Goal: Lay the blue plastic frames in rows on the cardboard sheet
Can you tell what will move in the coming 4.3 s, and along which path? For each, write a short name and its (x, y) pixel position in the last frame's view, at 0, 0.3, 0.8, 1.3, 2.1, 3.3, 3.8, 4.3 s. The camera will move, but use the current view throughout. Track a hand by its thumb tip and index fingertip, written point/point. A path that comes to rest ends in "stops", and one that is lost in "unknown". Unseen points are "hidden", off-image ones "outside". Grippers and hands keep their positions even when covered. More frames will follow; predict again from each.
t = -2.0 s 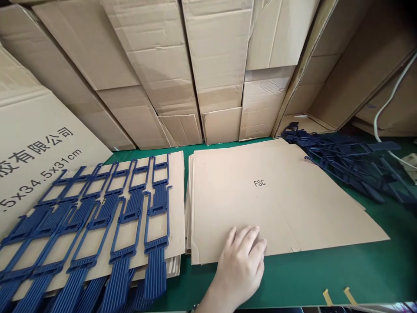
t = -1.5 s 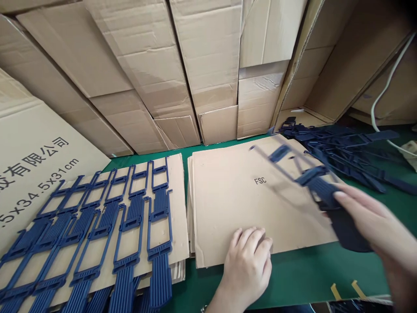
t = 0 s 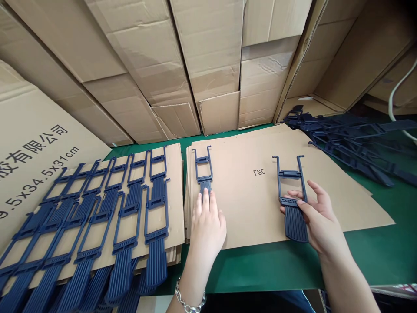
blue plastic frame: (291, 195) (292, 199) (259, 181) (230, 171) (222, 166) stops
left hand: (218, 209)/(213, 191) (219, 204)/(210, 189) (218, 205)/(211, 189) (219, 205)/(212, 188) (217, 204)/(212, 186) (221, 204)/(210, 186) (222, 213)/(214, 191) (257, 221)/(237, 198)
right hand: (296, 197)/(307, 182) (299, 198)/(314, 181) (249, 210)/(247, 185) (235, 202)/(228, 184) (283, 160)/(270, 148) unknown

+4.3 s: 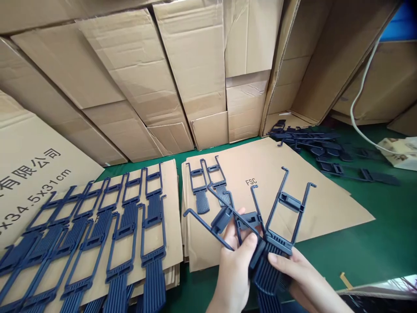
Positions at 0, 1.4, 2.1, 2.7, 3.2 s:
blue plastic frame: (283, 230) (242, 176) (236, 175) stops
blue plastic frame: (231, 233) (219, 275) (199, 236) (291, 184) (272, 179)
blue plastic frame: (251, 237) (233, 284) (217, 248) (220, 260) (217, 258)
left hand: (253, 229)/(233, 209) (247, 284)/(234, 258) (218, 225)/(203, 211) (234, 243)/(214, 221) (220, 240)/(209, 221)
right hand: (265, 249)/(252, 233) (248, 203)/(239, 185) (249, 277)/(236, 230) (307, 212)/(285, 211) (289, 193)/(284, 183)

